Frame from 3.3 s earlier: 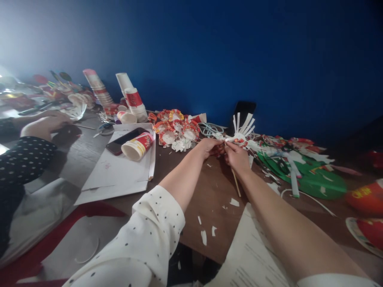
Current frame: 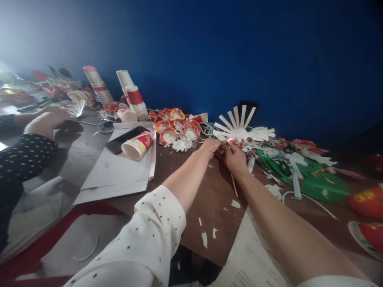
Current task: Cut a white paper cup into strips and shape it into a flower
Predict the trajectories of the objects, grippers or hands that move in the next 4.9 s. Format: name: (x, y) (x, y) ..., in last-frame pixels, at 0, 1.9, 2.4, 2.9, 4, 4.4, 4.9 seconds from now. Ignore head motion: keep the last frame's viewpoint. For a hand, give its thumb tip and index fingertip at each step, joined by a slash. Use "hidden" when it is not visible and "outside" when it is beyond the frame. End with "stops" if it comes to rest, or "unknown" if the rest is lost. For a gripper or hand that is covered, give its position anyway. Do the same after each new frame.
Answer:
right hand: (226, 147)/(221, 146) (226, 145)/(229, 145) stops

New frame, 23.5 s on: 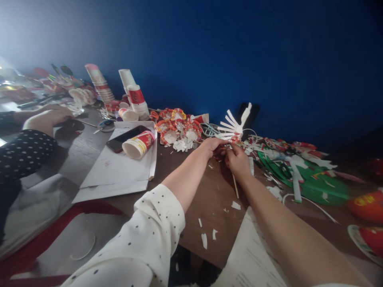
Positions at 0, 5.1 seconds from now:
white paper-cup flower on a wooden stick: (238, 132) (230, 142)

